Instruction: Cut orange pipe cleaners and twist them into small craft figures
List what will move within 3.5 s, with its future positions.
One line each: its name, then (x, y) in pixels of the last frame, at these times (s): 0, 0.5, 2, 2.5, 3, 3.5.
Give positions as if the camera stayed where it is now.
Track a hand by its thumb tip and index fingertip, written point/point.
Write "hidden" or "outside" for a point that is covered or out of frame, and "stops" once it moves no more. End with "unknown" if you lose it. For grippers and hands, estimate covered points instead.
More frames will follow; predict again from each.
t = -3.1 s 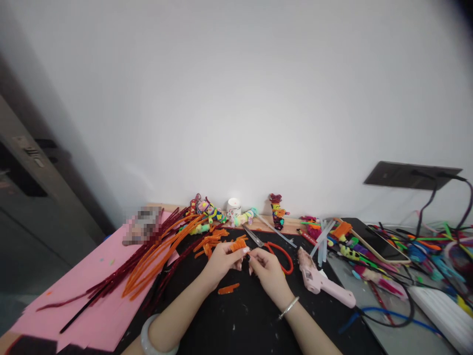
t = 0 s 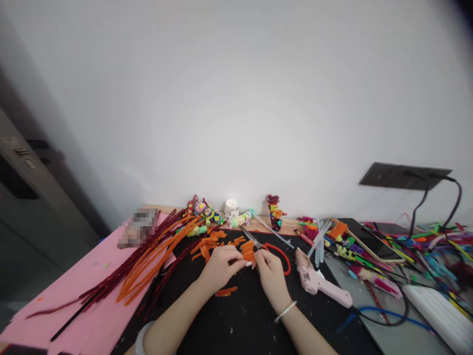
folded orange pipe cleaner figure: (248, 251) (247, 252) (237, 239) (233, 235) (226, 227) (226, 228)
scissors with red and yellow handles: (264, 249) (264, 249) (263, 250) (262, 247) (255, 254) (255, 266)
left hand: (249, 260)/(245, 270) (248, 263)/(245, 272) (237, 238)/(230, 246) (231, 233)/(225, 239) (224, 228)/(219, 235) (225, 229)/(221, 235)
right hand: (255, 248)/(256, 268) (254, 250)/(255, 269) (267, 259)/(265, 249) (270, 260)/(268, 249) (258, 258)/(264, 265) (254, 257)/(247, 283)

